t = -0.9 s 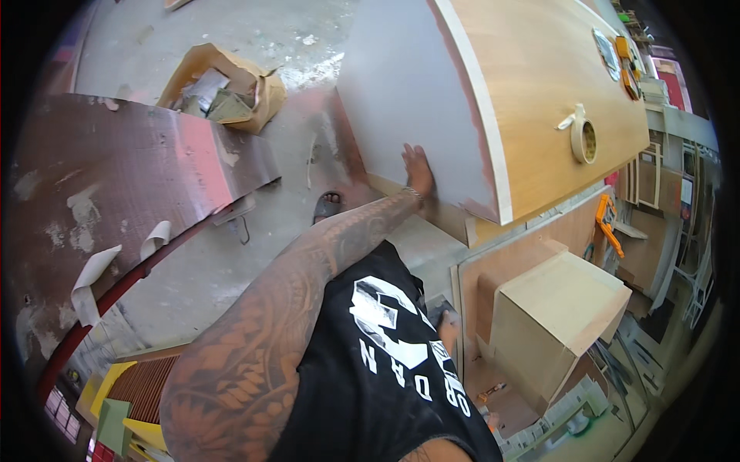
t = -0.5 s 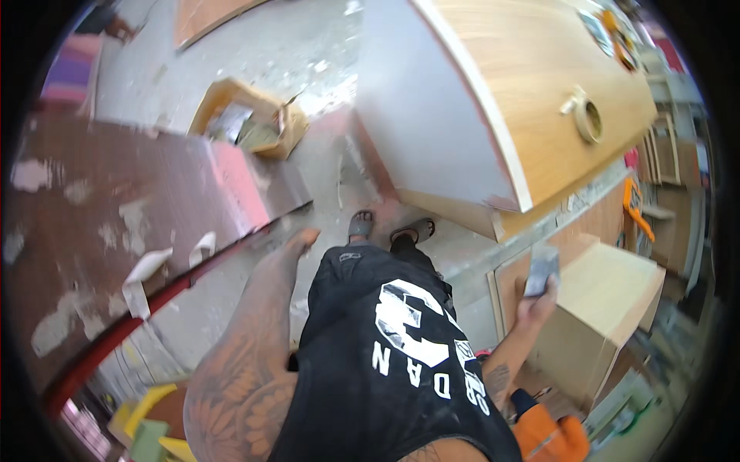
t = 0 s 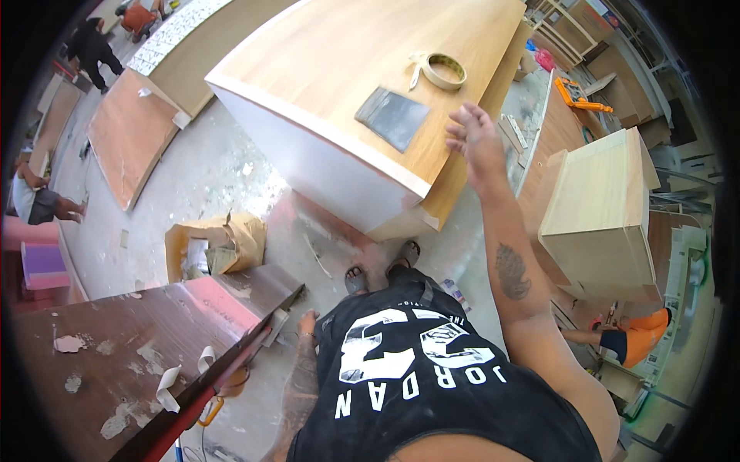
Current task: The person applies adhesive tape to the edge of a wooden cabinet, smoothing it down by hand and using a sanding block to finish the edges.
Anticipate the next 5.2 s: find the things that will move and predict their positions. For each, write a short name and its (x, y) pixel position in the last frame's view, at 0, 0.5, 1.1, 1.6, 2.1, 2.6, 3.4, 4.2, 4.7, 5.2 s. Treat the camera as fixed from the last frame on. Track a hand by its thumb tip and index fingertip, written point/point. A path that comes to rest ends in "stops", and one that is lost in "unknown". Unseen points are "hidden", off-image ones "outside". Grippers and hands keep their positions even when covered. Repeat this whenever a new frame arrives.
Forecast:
roll of masking tape: (444, 72) (444, 67) (534, 188) (520, 195) (495, 157) (471, 150) (473, 150) (447, 184) (502, 193) (499, 201)
dark gray square sanding sheet: (393, 118) (393, 118) (393, 118) (393, 118) (393, 118) (403, 113) (419, 104) (443, 105) (391, 95) (446, 57)
strip of masking tape: hidden hidden hidden hidden (454, 101) (446, 98) (462, 84) (465, 69) stops
left hand: (309, 304)/(313, 304) (315, 222)/(315, 214) (513, 167)/(498, 153) (489, 179)/(482, 190) (406, 50)/(388, 50) (413, 76)/(415, 64) (421, 93)/(402, 84) (450, 98)/(441, 86) (382, 72)/(380, 72) (435, 47)/(436, 51)
right hand: (459, 108)/(458, 101) (435, 73)/(439, 70) (544, 192)/(531, 192) (524, 200)/(509, 177) (494, 152)/(479, 142) (470, 136)/(456, 135) (475, 137)/(461, 136) (447, 215)/(442, 210) (502, 204)/(494, 201) (500, 201)/(491, 198)

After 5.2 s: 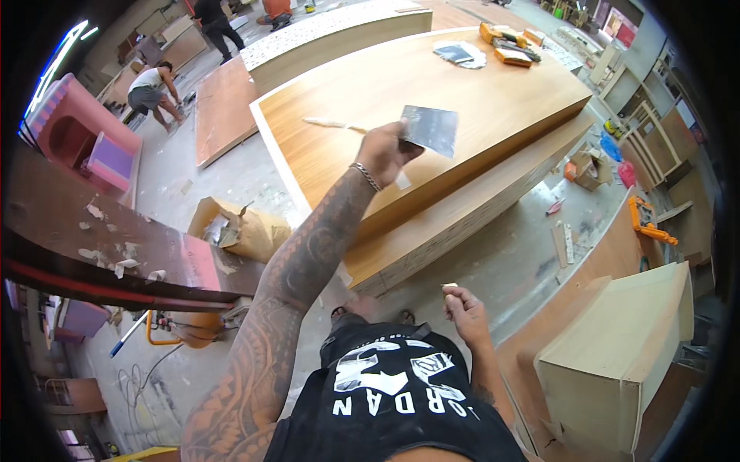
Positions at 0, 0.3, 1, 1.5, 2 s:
roll of masking tape: (451, 295) (465, 304) (451, 306) (456, 333) (460, 358)
strip of masking tape: (353, 128) (377, 146) (289, 262) (299, 307) (269, 284)
left hand: (404, 117)/(414, 122) (369, 137)/(365, 109) (249, 217)/(261, 209) (288, 297)/(289, 293) (306, 282)/(285, 271)
right hand: (450, 295)/(445, 288) (464, 296)/(460, 293) (447, 298)/(445, 294) (454, 347)/(453, 351) (460, 340)/(458, 340)

